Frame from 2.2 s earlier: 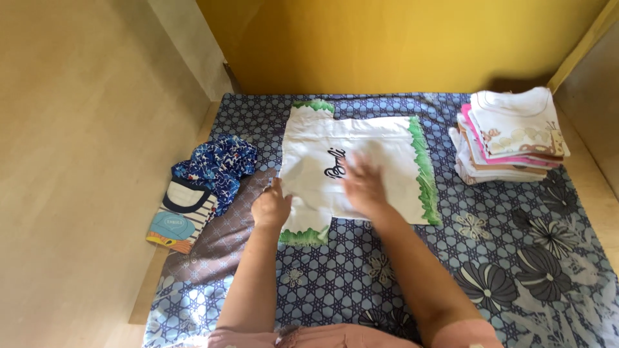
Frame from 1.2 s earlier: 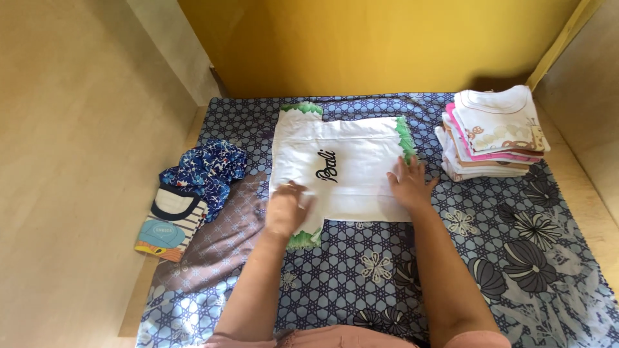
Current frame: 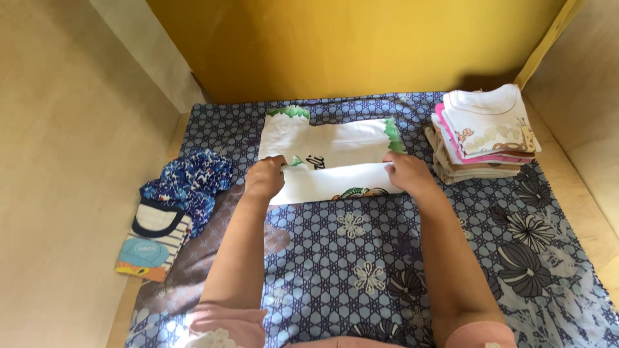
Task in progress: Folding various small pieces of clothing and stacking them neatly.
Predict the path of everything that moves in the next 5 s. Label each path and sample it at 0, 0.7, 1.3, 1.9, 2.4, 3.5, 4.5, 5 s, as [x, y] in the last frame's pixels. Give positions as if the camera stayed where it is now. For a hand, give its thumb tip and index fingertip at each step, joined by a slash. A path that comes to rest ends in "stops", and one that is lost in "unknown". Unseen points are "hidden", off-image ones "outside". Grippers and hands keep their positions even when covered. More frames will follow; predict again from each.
left hand: [279, 172]/[284, 166] [280, 162]/[282, 147] [323, 195]/[321, 185] [324, 199]/[322, 197] [331, 193]/[324, 168] [287, 182]/[283, 167] [253, 198]/[255, 190] [291, 180]/[294, 166]
right hand: [385, 168]/[386, 163] [382, 164]/[386, 158] [390, 171]/[405, 170] [399, 168]/[405, 161] [343, 186]/[339, 166] [333, 179]/[331, 158] [287, 207]/[281, 188] [293, 205]/[288, 182]

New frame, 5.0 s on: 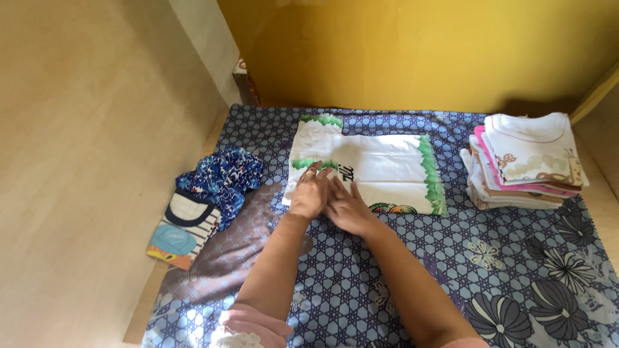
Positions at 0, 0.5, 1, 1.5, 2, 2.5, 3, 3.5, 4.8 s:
left hand: [323, 181]/[327, 167] [338, 192]/[334, 170] [325, 188]/[311, 165] [350, 186]/[340, 164] [351, 187]/[341, 163] [343, 182]/[325, 157] [349, 178]/[341, 158] [350, 185]/[340, 160] [336, 168]/[323, 150]
right hand: [322, 206]/[319, 183] [339, 196]/[341, 176] [339, 198]/[342, 176] [353, 190]/[357, 170] [388, 184]/[395, 166] [412, 182]/[425, 165] [381, 177]/[384, 158] [358, 181]/[361, 163] [413, 161]/[421, 147]

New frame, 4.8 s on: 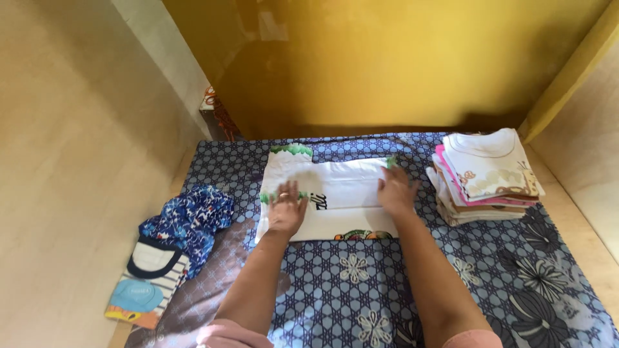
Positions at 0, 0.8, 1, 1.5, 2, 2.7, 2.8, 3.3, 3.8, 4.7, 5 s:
white Bali T-shirt with green trim: [337, 199] [331, 194] [331, 195] [335, 202] [338, 210] stops
left hand: [307, 198]/[293, 181] [317, 174]/[326, 150] [311, 172]/[323, 160] [282, 174]/[282, 169] [278, 206]/[285, 198] [274, 214]/[281, 208] [275, 216]/[282, 208] [329, 204]/[326, 189] [329, 211]/[328, 192] [310, 206]/[303, 188] [293, 207]/[285, 189]
right hand: [381, 183]/[387, 168] [333, 166]/[333, 157] [336, 169]/[336, 163] [374, 170]/[375, 164] [387, 196]/[385, 192] [390, 204]/[388, 201] [391, 206]/[388, 202] [345, 201]/[344, 182] [338, 205]/[349, 184] [322, 201]/[325, 181] [308, 207]/[313, 188]

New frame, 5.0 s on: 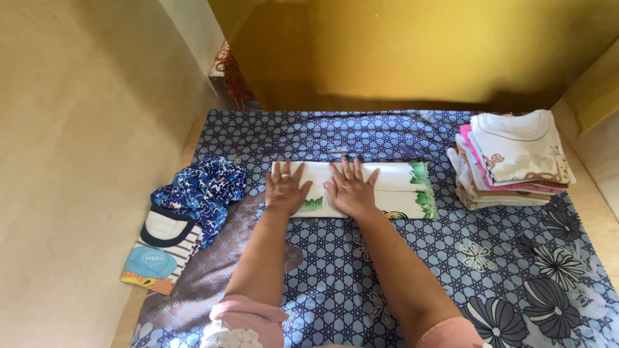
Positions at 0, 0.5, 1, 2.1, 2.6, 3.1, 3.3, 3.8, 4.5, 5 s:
left hand: [311, 183]/[303, 164] [309, 181]/[295, 161] [272, 160]/[276, 156] [260, 159]/[264, 151] [280, 166]/[277, 160] [275, 167]/[276, 166] [275, 166]/[276, 166] [280, 161]/[286, 153] [344, 180]/[336, 160] [329, 174]/[314, 157]
right hand: [326, 183]/[331, 164] [356, 176]/[369, 157] [358, 179]/[352, 169] [314, 163]/[313, 166] [317, 158]/[317, 159] [287, 205]/[287, 201] [288, 213]/[287, 205] [351, 183]/[343, 160] [345, 179]/[348, 160] [350, 175]/[365, 157]

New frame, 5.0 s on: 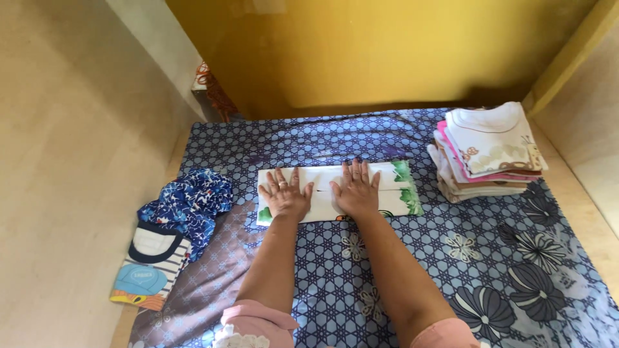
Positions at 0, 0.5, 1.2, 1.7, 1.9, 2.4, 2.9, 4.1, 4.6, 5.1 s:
white Bali T-shirt with green trim: [338, 192] [338, 192] [335, 193] [335, 193] [333, 194] [334, 194] [316, 199] [295, 197] stops
left hand: [310, 183]/[295, 166] [309, 184]/[293, 165] [308, 184]/[292, 167] [307, 184]/[291, 167] [307, 185]/[290, 169] [351, 203]/[349, 180] [325, 168]/[337, 163] [263, 198]/[260, 181] [290, 188]/[292, 171] [293, 192]/[288, 173]
right hand: [332, 182]/[346, 163] [367, 178]/[386, 160] [418, 172]/[423, 173] [395, 181]/[409, 177] [396, 178]/[407, 179] [392, 178]/[405, 172] [342, 173]/[349, 164] [300, 211]/[298, 190] [301, 212]/[300, 188] [305, 183]/[304, 163]

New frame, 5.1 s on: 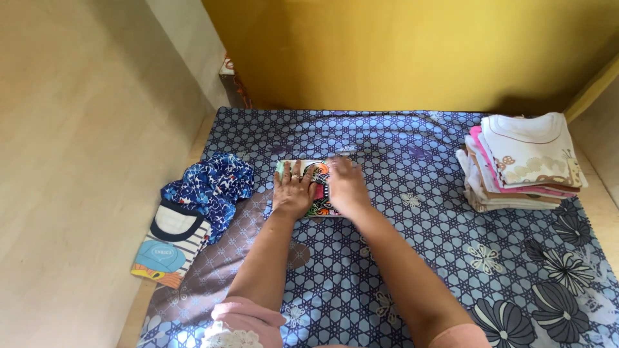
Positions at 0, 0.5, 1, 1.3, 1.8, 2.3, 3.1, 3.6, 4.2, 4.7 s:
white Bali T-shirt with green trim: [313, 189] [313, 189] [313, 189] [313, 189] [314, 189] [317, 186] [347, 168] [385, 219] stops
left hand: [315, 183]/[311, 164] [315, 183]/[308, 162] [289, 178]/[285, 161] [284, 177]/[286, 163] [283, 177]/[288, 164] [271, 186]/[290, 173] [309, 169]/[306, 165] [356, 185]/[349, 183] [349, 185]/[349, 187] [350, 176]/[348, 172]
right hand: [328, 176]/[328, 156] [322, 185]/[335, 164] [327, 186]/[344, 162] [315, 196]/[316, 184] [295, 215]/[291, 205] [299, 192]/[301, 187] [371, 157]/[366, 149] [407, 181]/[403, 181] [398, 179]/[404, 176] [418, 167]/[415, 164]

